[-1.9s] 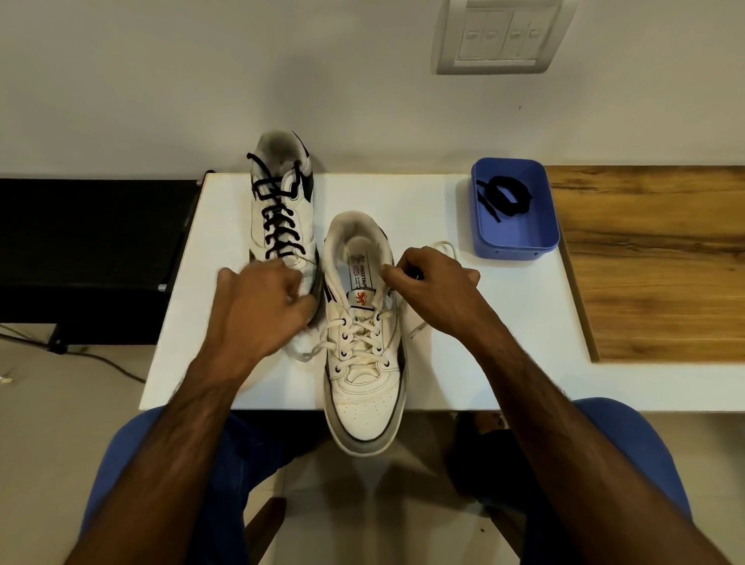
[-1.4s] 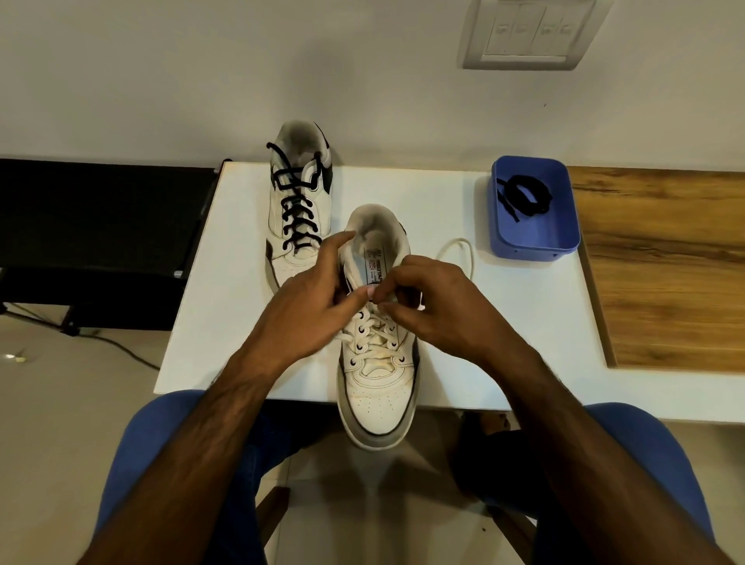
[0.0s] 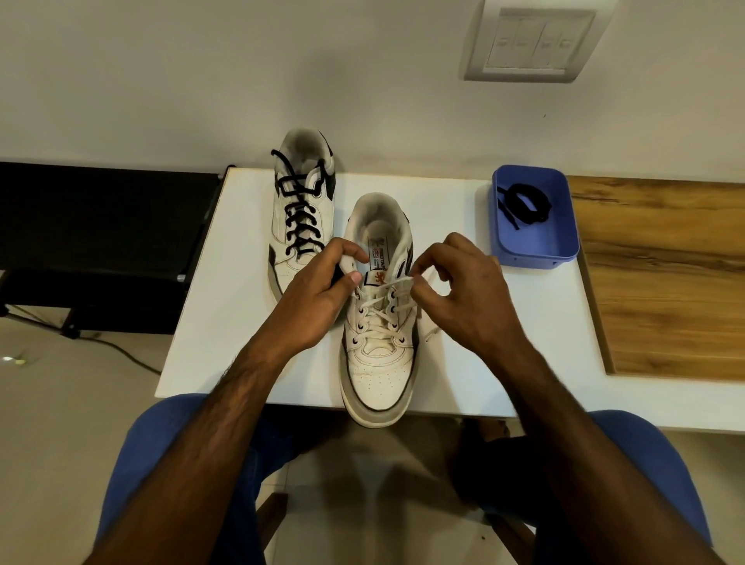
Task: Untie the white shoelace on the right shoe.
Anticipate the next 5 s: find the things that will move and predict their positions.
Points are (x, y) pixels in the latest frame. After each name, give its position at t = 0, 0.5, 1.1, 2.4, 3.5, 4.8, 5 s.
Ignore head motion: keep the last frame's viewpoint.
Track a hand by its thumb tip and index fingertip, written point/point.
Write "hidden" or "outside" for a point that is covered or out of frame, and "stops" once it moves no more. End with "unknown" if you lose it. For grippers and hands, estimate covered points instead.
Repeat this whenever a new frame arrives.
white shoelace: (383, 305) (379, 309) (381, 305) (370, 318) (372, 318) (400, 309) (399, 316)
left hand: (357, 271)/(366, 261) (359, 272)/(368, 262) (358, 271)/(368, 261) (360, 271)/(368, 261) (363, 269)/(370, 258) (381, 286)/(373, 272) (381, 305)/(374, 286)
right hand: (411, 272)/(411, 271) (391, 275)/(388, 272) (394, 279)/(395, 267) (369, 298)/(369, 290) (374, 294)/(375, 286) (448, 275)/(442, 292) (422, 275)/(434, 297)

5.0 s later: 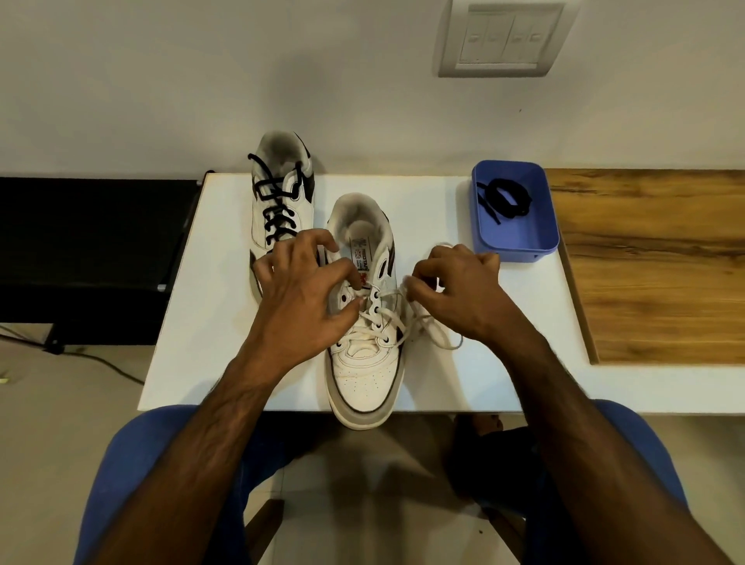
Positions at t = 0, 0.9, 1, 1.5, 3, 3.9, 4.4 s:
left hand: (363, 306)/(355, 287) (377, 300)/(372, 291) (369, 293)/(363, 292) (369, 290)/(364, 285) (375, 289)/(367, 284) (345, 251)/(357, 255) (356, 261)/(359, 266)
right hand: (402, 274)/(416, 296) (403, 263)/(409, 286) (403, 262)/(409, 286) (402, 263)/(415, 287) (401, 262)/(410, 284) stops

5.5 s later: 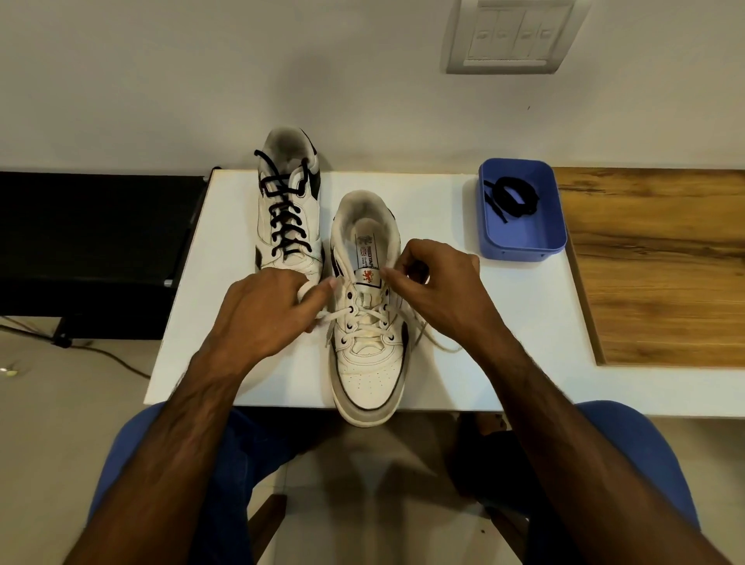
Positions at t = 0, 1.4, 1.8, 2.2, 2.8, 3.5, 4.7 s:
left hand: (334, 274)/(306, 315) (345, 279)/(352, 248) stops
right hand: (379, 271)/(396, 282) (379, 290)/(379, 284) (381, 292)/(385, 283) (359, 307)/(359, 299) (375, 294)/(379, 284) (384, 283)/(382, 272) (354, 308)/(351, 298)

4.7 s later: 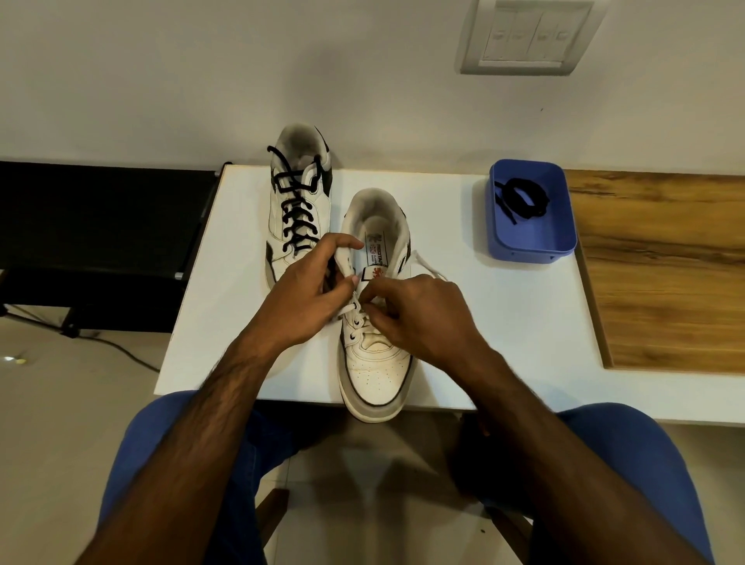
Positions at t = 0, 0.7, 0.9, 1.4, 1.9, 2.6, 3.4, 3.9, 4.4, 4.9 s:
white shoelace: (365, 320) (376, 313) (387, 308) (387, 325) (382, 318) (394, 321) (391, 323) (394, 320) (381, 318) (383, 324)
left hand: (355, 276)/(364, 244) (356, 276)/(365, 246) (360, 275)/(366, 246) (384, 312)/(374, 293) (367, 303)/(360, 284) (390, 309)/(383, 284) (382, 307)/(381, 301) (387, 308)/(388, 283) (343, 268)/(340, 264) (362, 276)/(354, 279)
right hand: (364, 304)/(362, 295) (395, 286)/(399, 277) (423, 273)/(427, 268) (381, 265)/(413, 280) (406, 266)/(414, 281) stops

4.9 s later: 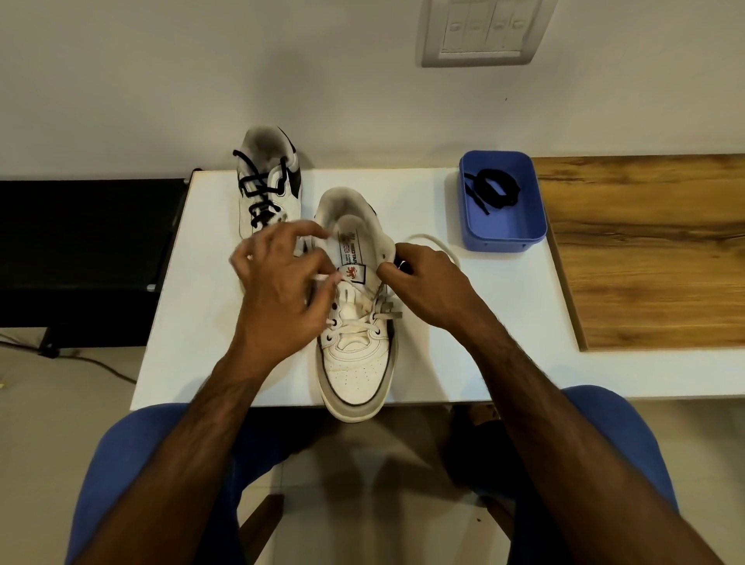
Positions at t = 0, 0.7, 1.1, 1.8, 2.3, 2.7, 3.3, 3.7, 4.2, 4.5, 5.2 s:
white sneaker with red tongue logo: (354, 304) (353, 303) (351, 303) (347, 300) (348, 290) stops
white shoelace: (356, 323) (347, 320) (349, 325) (340, 325) (350, 309) (340, 312) (337, 311) (344, 309) (351, 298) (342, 305) (342, 312)
left hand: (331, 277)/(324, 279) (266, 241)/(269, 242) (307, 307)/(285, 315) (336, 279)/(314, 225) (326, 273)/(328, 233) stops
right hand: (380, 262)/(384, 275) (381, 260)/(385, 274) (362, 265)/(386, 281) (336, 314)/(335, 306) (375, 304)/(383, 295) (343, 294)/(341, 293) (334, 302)/(334, 296) (350, 287)/(345, 272) (373, 275)/(374, 264) (333, 301)/(332, 291) (350, 291)/(352, 282)

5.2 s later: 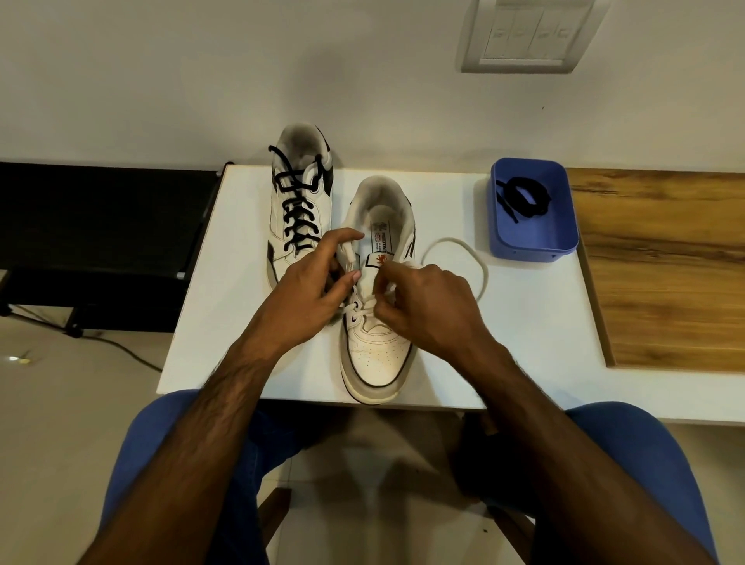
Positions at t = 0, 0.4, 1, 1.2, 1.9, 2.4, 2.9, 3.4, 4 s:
white shoelace: (370, 311) (364, 311) (366, 310) (380, 305) (390, 301) (403, 302) (413, 315) (395, 304) (392, 301)
left hand: (359, 272)/(362, 233) (359, 272)/(362, 234) (360, 272)/(362, 235) (359, 272)/(362, 237) (358, 272)/(361, 238) (359, 273)/(363, 240) (387, 314)/(378, 296) (363, 301)/(353, 293) (337, 274)/(331, 269)
right hand: (380, 291)/(382, 283) (364, 299)/(363, 290) (368, 299)/(366, 289) (392, 290)/(399, 281) (408, 282)/(411, 272) (424, 271)/(424, 268) (393, 261)/(424, 279) (414, 265)/(416, 277) (414, 262)/(415, 274)

